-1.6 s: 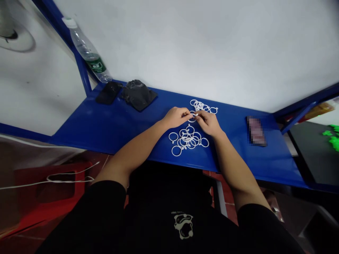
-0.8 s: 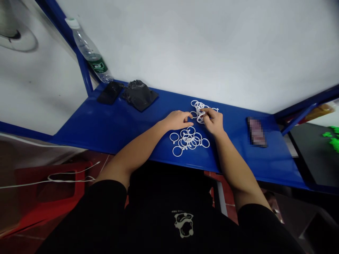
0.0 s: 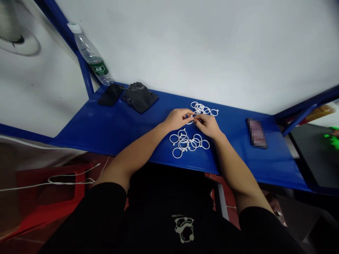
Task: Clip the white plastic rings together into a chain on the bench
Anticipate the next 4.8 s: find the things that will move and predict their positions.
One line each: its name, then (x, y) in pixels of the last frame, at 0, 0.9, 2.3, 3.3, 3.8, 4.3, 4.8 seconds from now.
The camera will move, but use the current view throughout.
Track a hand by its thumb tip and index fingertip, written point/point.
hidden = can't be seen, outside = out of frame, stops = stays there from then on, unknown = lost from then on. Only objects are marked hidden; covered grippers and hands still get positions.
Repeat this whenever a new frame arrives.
white plastic ring: hidden hidden (189, 124) (196, 120) hidden hidden hidden
white plastic ring: hidden (182, 133) (182, 133) (182, 133) (186, 127) (193, 124) (194, 124)
left hand: (192, 118)/(194, 115) (187, 120)/(191, 120) (188, 121)/(189, 122) (192, 126)/(191, 122) (184, 124)/(184, 125) (190, 120)/(190, 121) (193, 122)/(192, 121)
right hand: (194, 120)/(193, 121) (193, 123)/(193, 124) (191, 122)/(191, 123) (200, 119)/(197, 121) (204, 110)/(205, 109) (194, 121)/(192, 122) (198, 122)/(194, 125)

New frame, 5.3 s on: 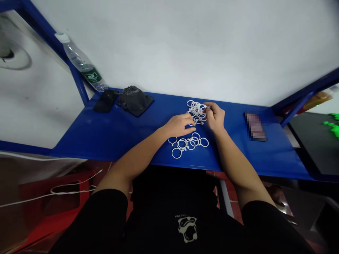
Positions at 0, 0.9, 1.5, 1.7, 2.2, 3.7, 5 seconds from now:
white plastic ring: hidden (189, 132) (188, 121) (187, 122) (189, 120) (192, 116) hidden
left hand: (194, 128)/(194, 126) (189, 130)/(187, 130) (187, 114)/(185, 118) (184, 115)/(182, 119) (189, 113)/(184, 118) (187, 115)/(189, 116) (187, 120)/(189, 114)
right hand: (207, 109)/(201, 104) (199, 112)/(195, 112) (190, 120)/(190, 114) (185, 124)/(187, 121) (188, 124)/(191, 122) (191, 117)/(188, 113) (202, 138)/(201, 133)

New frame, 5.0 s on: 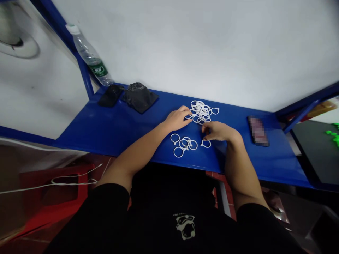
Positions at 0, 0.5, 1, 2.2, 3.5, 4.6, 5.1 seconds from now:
white plastic ring: (207, 143) (199, 128) (196, 117) hidden hidden hidden hidden
left hand: (190, 120)/(192, 115) (193, 119)/(196, 118) (194, 116)/(196, 113) (202, 144)/(206, 133) (194, 114)/(195, 117) (194, 117)/(194, 121) (194, 117)/(193, 121)
right hand: (204, 140)/(203, 134) (201, 126)/(200, 127) (198, 118)/(198, 118) (205, 111)/(207, 109) (188, 135)/(189, 129) (201, 119)/(198, 119) (199, 117)/(197, 119)

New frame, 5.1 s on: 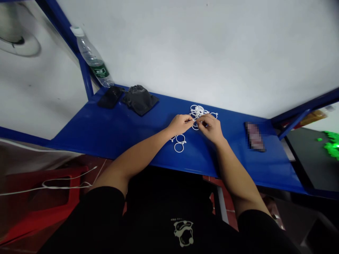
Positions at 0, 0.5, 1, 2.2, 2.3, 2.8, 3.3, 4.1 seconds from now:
white plastic ring: hidden hidden hidden (201, 145) (201, 145) (201, 145) (196, 121) (202, 119)
white plastic ring: (180, 138) (180, 138) (180, 138) (180, 138) (180, 138) (180, 138) (180, 138) (183, 130)
left hand: (194, 121)/(192, 125) (190, 120)/(190, 125) (190, 114)/(193, 116) (191, 120)/(195, 117) (191, 119)/(194, 116) (199, 149)/(199, 147) (193, 118)/(193, 120) (182, 126)/(180, 127)
right hand: (198, 121)/(196, 123) (195, 123)/(192, 122) (210, 113)/(209, 112) (195, 125)/(192, 128) (195, 125)/(190, 126) (205, 119)/(200, 118) (197, 121)/(195, 119) (199, 118)/(199, 114)

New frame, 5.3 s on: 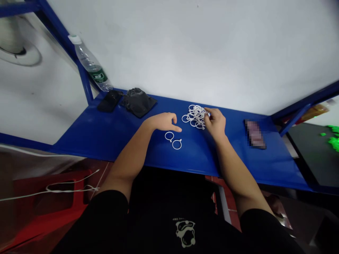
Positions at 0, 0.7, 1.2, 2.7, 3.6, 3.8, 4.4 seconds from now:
white plastic ring: (169, 135) (179, 136) (178, 137) (186, 124) (190, 126) (191, 127) (189, 124)
white plastic ring: (177, 145) (190, 133) (191, 128) (194, 122) hidden hidden hidden
left hand: (181, 132)/(176, 124) (190, 130)/(188, 131) (191, 124)/(190, 125) (181, 123)/(181, 124) (188, 129)/(184, 131) (190, 127)/(186, 131) (188, 121)/(185, 127)
right hand: (205, 116)/(202, 110) (196, 119)/(193, 122) (193, 125)/(193, 127) (196, 120)/(193, 118) (192, 125)/(188, 124) (194, 124)/(188, 122) (193, 120)/(186, 120)

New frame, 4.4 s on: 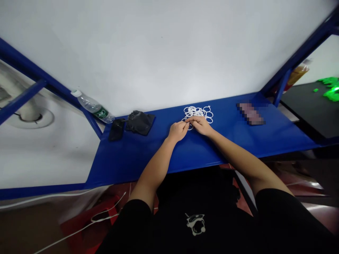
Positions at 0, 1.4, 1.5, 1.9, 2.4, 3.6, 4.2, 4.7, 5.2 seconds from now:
pile of white plastic rings: (198, 114) (195, 118) (193, 117) (190, 119) stops
white plastic ring: hidden hidden hidden (207, 109) (206, 110) (205, 106) (193, 120) (192, 121) (192, 122)
left hand: (187, 124)/(187, 129) (192, 128)/(188, 118) (192, 128)/(188, 117) (192, 128)/(186, 116) (190, 127)/(184, 115) (189, 121)/(186, 113) (190, 119)/(191, 118) (190, 122)/(191, 121) (189, 121)/(189, 119)
right hand: (191, 122)/(186, 123) (197, 114)/(200, 107) (195, 116)/(198, 108) (189, 120)/(191, 109) (202, 112)/(202, 110) (203, 110)/(203, 104) (193, 118)/(190, 117) (192, 120)/(191, 118) (192, 120)/(190, 120)

